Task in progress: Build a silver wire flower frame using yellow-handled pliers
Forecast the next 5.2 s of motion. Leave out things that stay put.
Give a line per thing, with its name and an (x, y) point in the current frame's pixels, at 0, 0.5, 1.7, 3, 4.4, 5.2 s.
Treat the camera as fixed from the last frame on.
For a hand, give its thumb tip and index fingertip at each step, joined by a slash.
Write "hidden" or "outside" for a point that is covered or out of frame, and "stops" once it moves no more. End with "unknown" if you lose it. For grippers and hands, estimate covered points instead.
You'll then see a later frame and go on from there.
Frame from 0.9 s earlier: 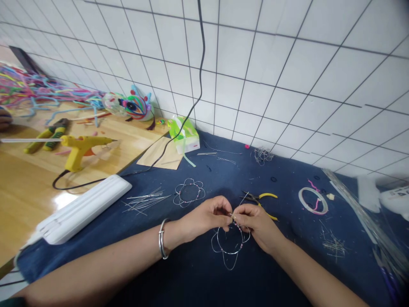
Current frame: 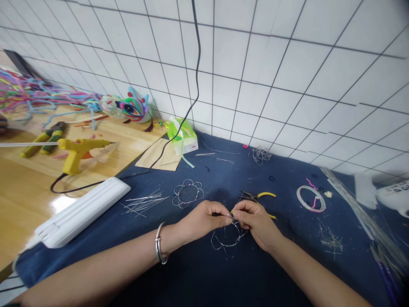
silver wire flower frame: (228, 233) (227, 234) (224, 241) (222, 231) (217, 238) (216, 240)
yellow-handled pliers: (257, 199) (257, 199) (257, 199) (253, 223) (248, 232) (249, 231)
left hand: (233, 220)/(234, 222) (233, 222)/(233, 225) (231, 224)/(228, 230) (226, 213)/(228, 215) (226, 217)/(229, 221) (225, 216)/(229, 221)
right hand: (235, 213)/(234, 213) (233, 212)/(233, 213) (236, 210)/(233, 213) (251, 228)/(250, 226) (246, 235)/(247, 236) (245, 235)/(245, 239)

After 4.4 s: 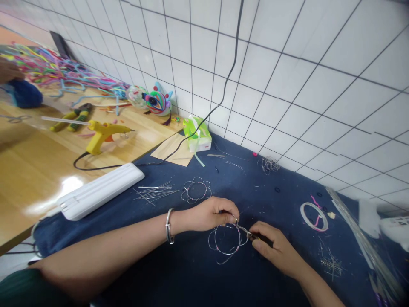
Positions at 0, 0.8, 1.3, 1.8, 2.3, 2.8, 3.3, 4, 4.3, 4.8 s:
silver wire flower frame: (227, 239) (225, 240) (221, 240) (219, 239) (219, 242) (218, 245) (217, 240) (216, 242) (216, 243) (223, 233)
yellow-handled pliers: (255, 238) (256, 237) (252, 239) (251, 241) (249, 243) (245, 242) (247, 243) stops
right hand: (253, 240)/(252, 242) (251, 241)/(250, 245) (249, 242)/(249, 247) (248, 247)/(246, 245) (246, 249)/(243, 240) (246, 249)/(242, 245) (246, 249)/(242, 239) stops

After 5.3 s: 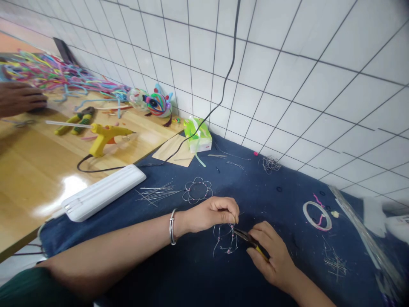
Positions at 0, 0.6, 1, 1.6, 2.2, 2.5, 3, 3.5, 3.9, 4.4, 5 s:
silver wire flower frame: (226, 236) (232, 232) (232, 235) (233, 235) (230, 236) (229, 238) (227, 237) (226, 235) (226, 236) (228, 226) (228, 225)
yellow-handled pliers: (254, 244) (256, 242) (256, 243) (256, 241) (256, 242) (255, 240) (255, 242) (253, 240) (254, 240) (260, 235) (254, 237)
left hand: (237, 220)/(237, 225) (237, 218)/(236, 220) (236, 220)/(236, 223) (238, 220)/(236, 225) (239, 219)/(237, 224) (238, 220)/(236, 224) (238, 219)/(236, 223) (237, 220)/(237, 224) (237, 222)/(237, 226) (236, 210)/(235, 214) (235, 209)/(235, 212)
right hand: (252, 250)/(248, 240) (252, 247)/(249, 239) (253, 250)/(249, 239) (252, 247)/(248, 237) (252, 244)/(249, 244) (252, 243)/(248, 251) (250, 245)/(249, 249) (250, 245)/(248, 244) (250, 247)/(247, 244) (261, 241)/(256, 231) (255, 239)/(252, 226)

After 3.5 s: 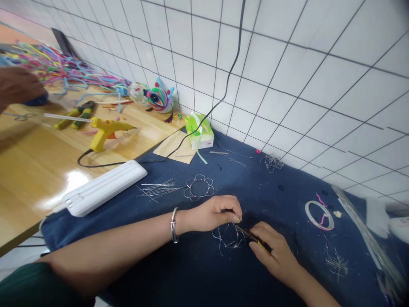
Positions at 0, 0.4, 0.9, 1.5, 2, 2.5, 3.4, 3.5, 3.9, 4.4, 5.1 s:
silver wire flower frame: (228, 234) (228, 235) (230, 224) (230, 224) (230, 228) (232, 230) (228, 234) (228, 234) (229, 234) (239, 232) (228, 232)
yellow-handled pliers: (256, 239) (256, 240) (263, 234) (258, 238) (268, 232) (261, 237) (258, 240) (258, 240) (257, 241) (262, 237) (260, 240)
left hand: (240, 218)/(239, 223) (240, 221)/(239, 225) (238, 208)/(238, 212) (237, 207)/(237, 211) (238, 207)/(238, 211) (241, 214)/(240, 219) (240, 215)/(238, 220) (240, 215)/(238, 220) (240, 214)/(238, 217) (241, 214)/(241, 213) (237, 221)/(237, 220)
right hand: (253, 244)/(250, 243) (253, 246)/(249, 243) (263, 240)/(258, 230) (257, 238)/(255, 225) (264, 236)/(261, 224) (256, 237)/(252, 232) (253, 239)/(249, 237) (253, 238)/(249, 238) (253, 239)/(250, 242) (255, 235)/(252, 240) (253, 240)/(250, 241)

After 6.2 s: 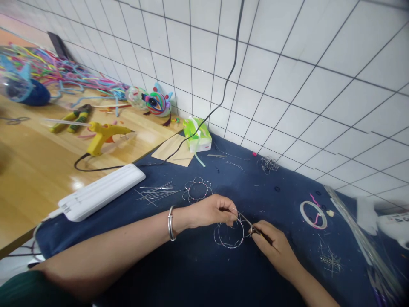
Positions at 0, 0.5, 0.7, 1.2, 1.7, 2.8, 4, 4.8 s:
silver wire flower frame: (231, 233) (232, 237) (234, 240) (232, 243) (233, 237) (233, 235) (233, 230) (227, 228)
yellow-handled pliers: (259, 233) (255, 218) (275, 222) stops
left hand: (236, 220)/(238, 220) (238, 222)/(239, 223) (239, 225)/(241, 226) (239, 228)/(241, 229) (237, 228)/(240, 228) (238, 228)/(238, 227) (236, 221)/(234, 221) (237, 211)/(234, 217)
right hand: (254, 234)/(252, 237) (258, 226)/(252, 217) (238, 236)/(235, 224) (246, 231)/(242, 233) (250, 217)/(249, 219) (253, 210)/(250, 208) (247, 207)/(243, 207) (243, 212)/(240, 213)

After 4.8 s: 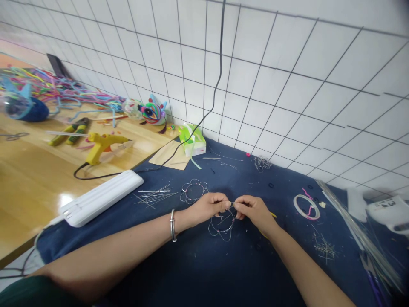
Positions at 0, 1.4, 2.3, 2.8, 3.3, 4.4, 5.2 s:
left hand: (231, 203)/(229, 210) (228, 197)/(230, 202) (228, 198)/(230, 201) (229, 202)/(228, 204) stops

